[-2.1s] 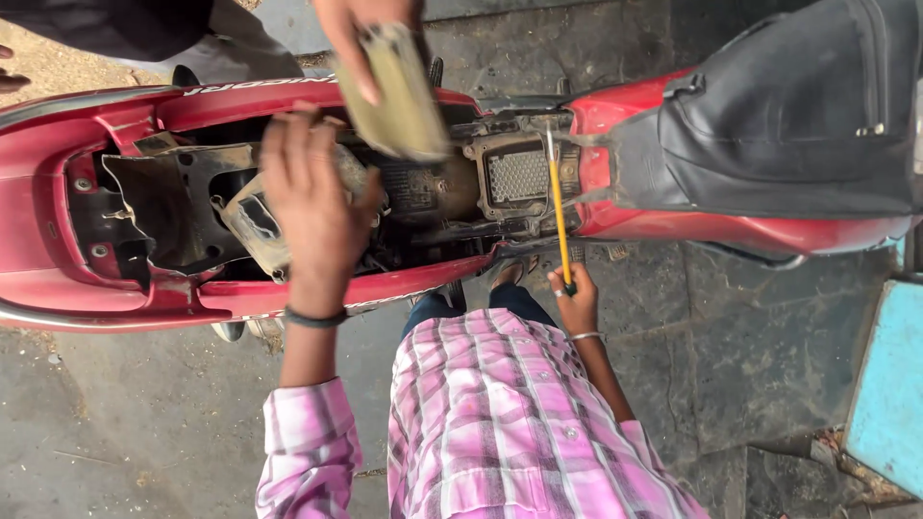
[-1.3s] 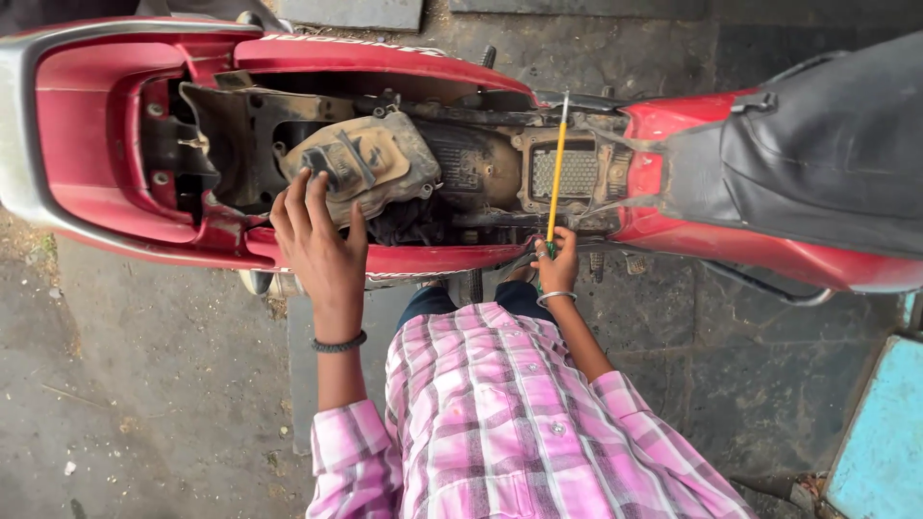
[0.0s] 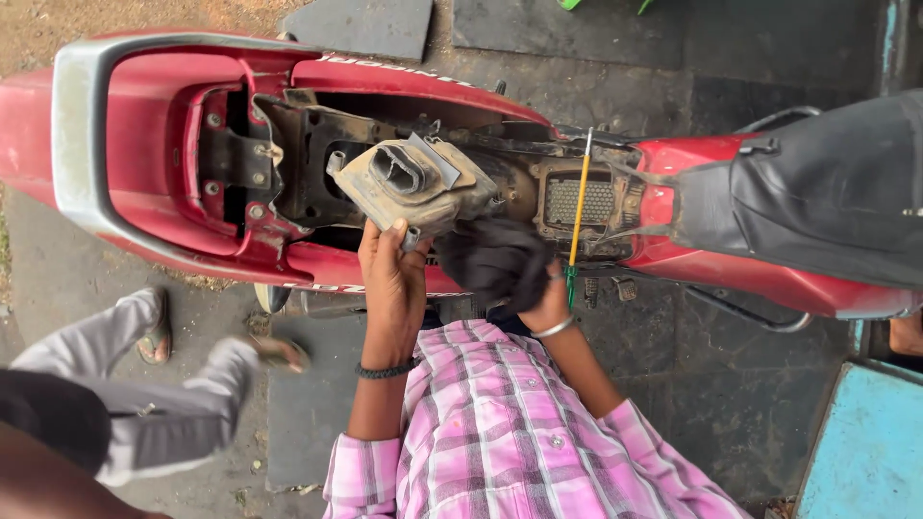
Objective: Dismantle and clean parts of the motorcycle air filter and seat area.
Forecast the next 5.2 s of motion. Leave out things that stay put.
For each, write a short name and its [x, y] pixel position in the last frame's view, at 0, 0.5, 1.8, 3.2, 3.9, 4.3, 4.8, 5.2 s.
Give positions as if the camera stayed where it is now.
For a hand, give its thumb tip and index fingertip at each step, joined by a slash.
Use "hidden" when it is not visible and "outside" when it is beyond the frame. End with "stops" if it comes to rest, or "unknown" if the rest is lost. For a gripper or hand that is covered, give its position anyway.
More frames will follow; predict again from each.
dusty black plastic air filter cover: [414, 187] [410, 179] [384, 204] [377, 199] [365, 204] [351, 213] [421, 214] [436, 210]
black cleaning cloth: [495, 259] [461, 183] [460, 246] [385, 240] [406, 258] [407, 273] [363, 243] [392, 281]
left hand: [399, 220]/[399, 198] [393, 226]/[402, 207] [362, 235]/[380, 209] [367, 236]/[386, 227] [363, 236]/[380, 221] [373, 238]/[379, 217] [460, 251]/[425, 222] [447, 253]/[445, 222]
right hand: [541, 262]/[520, 243] [438, 216]/[450, 188] [481, 266]/[479, 245] [396, 272]/[379, 247] [435, 287]/[419, 264] [443, 295]/[430, 269] [417, 270]/[400, 227] [430, 274]/[415, 262]

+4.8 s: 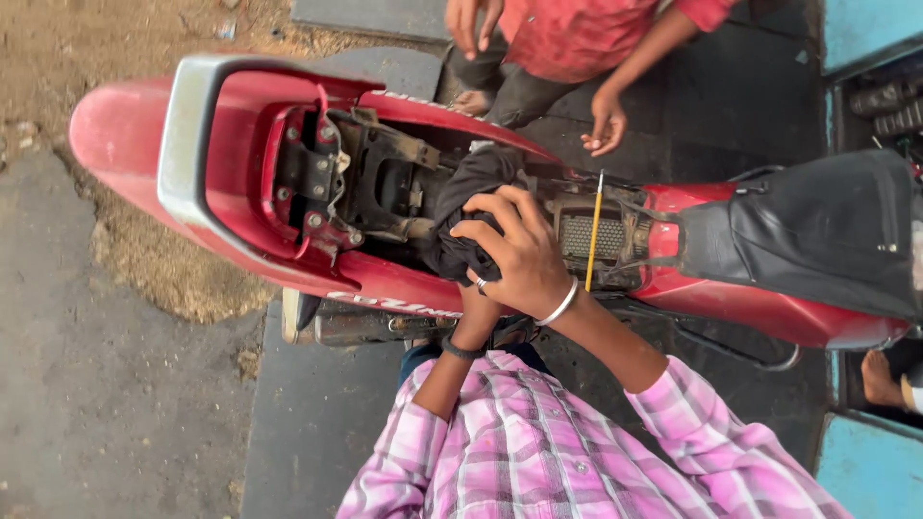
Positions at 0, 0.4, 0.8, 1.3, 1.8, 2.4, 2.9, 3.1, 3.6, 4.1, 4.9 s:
dusty black plastic air filter cover: [483, 209] [504, 200] [490, 214] [490, 243] [481, 234] [475, 247] [483, 241] [482, 246] [483, 250] stops
black cleaning cloth: [469, 209] [478, 250] [568, 99] [523, 183] [545, 146] [483, 189] [534, 250] [509, 190] [522, 224] [534, 222] [521, 273]
left hand: [497, 256]/[464, 229] [492, 252]/[493, 223] [483, 236]/[471, 219] [453, 236]/[458, 224] [458, 218]/[458, 227] [445, 216]/[449, 226] [442, 215]/[445, 241] [443, 217]/[447, 240] [446, 216]/[448, 238] [453, 220]/[455, 242] [456, 222]/[460, 241]
right hand: [479, 258]/[474, 213] [490, 263]/[482, 248] [549, 132]/[560, 104] [549, 201]/[538, 187] [566, 150]/[581, 102] [467, 190]/[462, 176] [526, 224]/[531, 206] [504, 189]/[516, 169] [527, 254]/[522, 228] [547, 210]/[556, 192] [515, 241]/[517, 228]

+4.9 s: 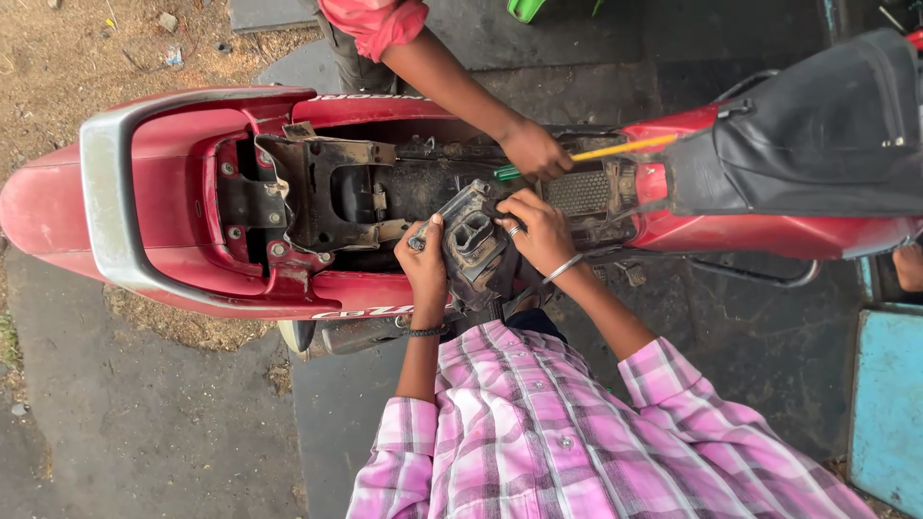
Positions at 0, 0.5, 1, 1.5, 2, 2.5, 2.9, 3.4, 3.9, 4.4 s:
dusty black plastic air filter cover: [476, 242] [472, 246] [468, 247] [466, 238] [456, 238] [450, 222] [437, 209] [425, 225] [442, 221] [434, 217]
black cleaning cloth: [513, 252] [521, 268] [529, 212] [510, 228] [472, 194] [522, 231] [483, 237] [460, 210] [514, 258] [482, 255]
left hand: [435, 216]/[444, 234] [429, 224]/[437, 244] [425, 224]/[432, 243] [419, 218]/[426, 236] [400, 216]/[413, 232] [386, 216]/[405, 204] [388, 206]/[400, 186] [372, 229]/[388, 235] [378, 217]/[393, 214] [377, 215]/[395, 210]
right hand: [501, 221]/[499, 207] [505, 232]/[512, 219] [475, 205]/[472, 190] [516, 235]/[510, 219] [471, 213]/[480, 166] [526, 256]/[525, 217] [492, 269]/[495, 238] [467, 209]/[468, 169] [521, 249]/[509, 222] [485, 255]/[484, 241]

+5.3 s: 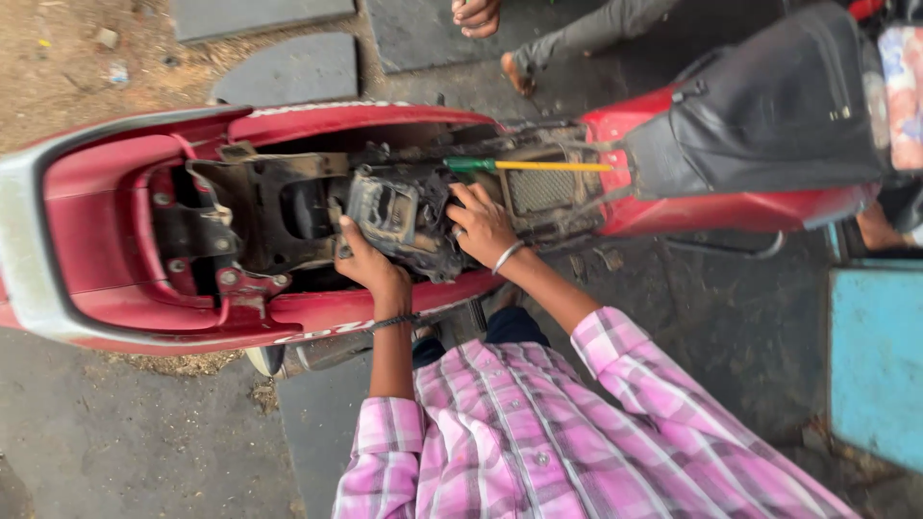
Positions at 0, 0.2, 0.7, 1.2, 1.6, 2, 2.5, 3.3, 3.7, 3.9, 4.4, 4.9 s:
dusty black plastic air filter cover: [399, 219] [399, 220] [403, 224] [395, 214] [397, 219] [389, 216] [387, 203] [383, 216] [380, 203] [386, 203] [403, 209] [389, 197]
black cleaning cloth: [440, 209] [448, 212] [455, 223] [427, 247] [456, 216] [423, 252] [440, 208] [395, 178] [421, 206] [437, 228] [551, 227] [387, 229]
left hand: [344, 218]/[363, 216] [339, 219]/[357, 217] [342, 220]/[360, 218] [344, 218]/[363, 214] [340, 221]/[361, 217] [338, 223]/[361, 216] [358, 216]/[365, 205] [364, 225]/[365, 218] [367, 220]/[373, 216] [364, 219]/[371, 214] [361, 221]/[368, 208] [367, 230]/[380, 222]
right hand: [458, 225]/[452, 214] [466, 236]/[458, 226] [475, 255]/[462, 244] [425, 254]/[432, 242] [465, 215]/[468, 190] [428, 259]/[423, 237] [433, 259]/[432, 214] [391, 178]/[377, 152] [411, 252]/[394, 231] [455, 287]/[445, 272] [557, 218]/[559, 199] [388, 235]/[374, 219]

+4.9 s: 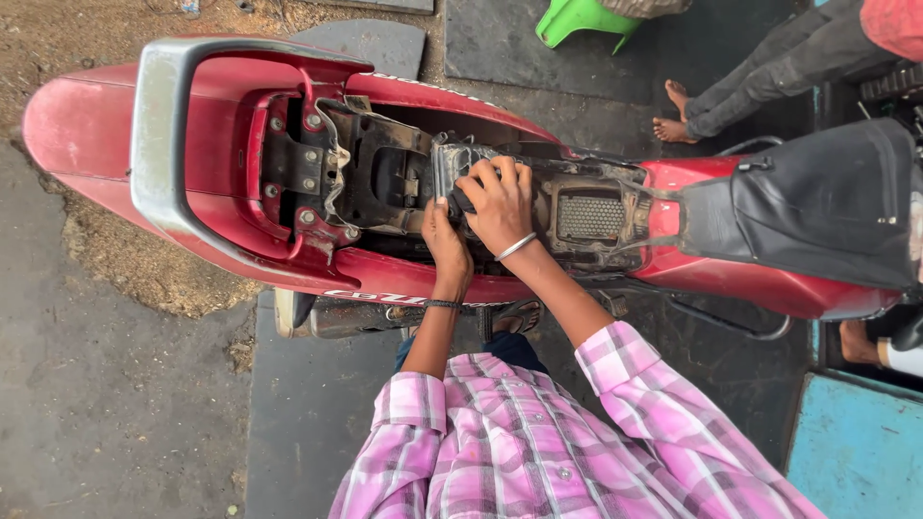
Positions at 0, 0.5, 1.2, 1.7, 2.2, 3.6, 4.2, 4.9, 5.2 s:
dusty black plastic air filter cover: [464, 173] [482, 177] [484, 176] [503, 198] [516, 227] [511, 240] [485, 218] [475, 179] [481, 167]
black cleaning cloth: [467, 199] [492, 236] [477, 226] [594, 199] [562, 186] [542, 247] [535, 190] [537, 218] [572, 217]
left hand: [436, 199]/[449, 195] [448, 196]/[460, 197] [449, 199]/[461, 195] [456, 196]/[468, 204] [467, 211]/[478, 225] [467, 233]/[473, 247] [409, 196]/[419, 196] [399, 182]/[418, 164] [395, 179]/[416, 160]
right hand: [466, 205]/[460, 185] [510, 243]/[484, 207] [484, 226]/[471, 202] [616, 187]/[613, 162] [547, 203]/[535, 189] [561, 229]/[527, 214] [522, 187]/[526, 165] [525, 249]/[541, 234] [583, 201]/[596, 186]

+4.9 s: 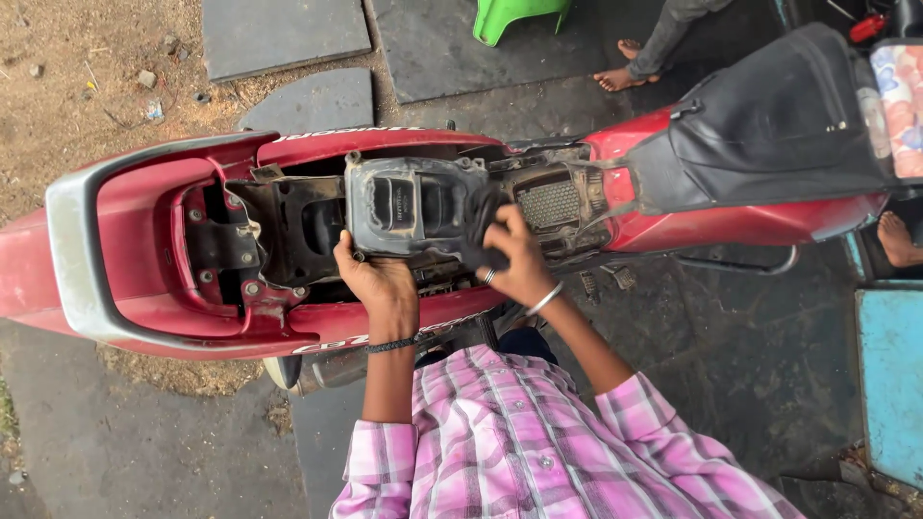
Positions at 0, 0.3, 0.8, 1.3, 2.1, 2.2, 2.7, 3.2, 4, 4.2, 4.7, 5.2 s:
dusty black plastic air filter cover: [415, 208] [418, 195] [450, 175] [440, 158] [433, 170] [424, 168] [416, 184] [419, 185] [404, 217] [418, 185] [412, 215] [412, 207]
black cleaning cloth: [485, 228] [527, 214] [508, 215] [552, 209] [505, 209] [496, 216] [497, 240] [486, 240] [502, 209] [509, 217] [524, 223] [492, 257]
left hand: [343, 232]/[357, 210] [339, 230]/[355, 206] [395, 226]/[406, 197] [419, 232]/[415, 202] [428, 244]/[418, 224] [429, 242]/[416, 217] [429, 253]/[420, 236] [444, 251]/[445, 243] [481, 271]/[478, 256] [414, 290]/[425, 244] [395, 240]/[379, 212] [382, 239]/[366, 212]
right hand: [482, 259]/[493, 242] [532, 196]/[542, 178] [537, 152]/[513, 152] [618, 170]/[603, 161] [510, 196]/[524, 177] [496, 216]/[498, 192] [513, 255]/[482, 229] [480, 279]/[470, 268] [502, 230]/[512, 216] [521, 196]/[525, 190] [548, 195]/[535, 184] [497, 256]/[484, 239]

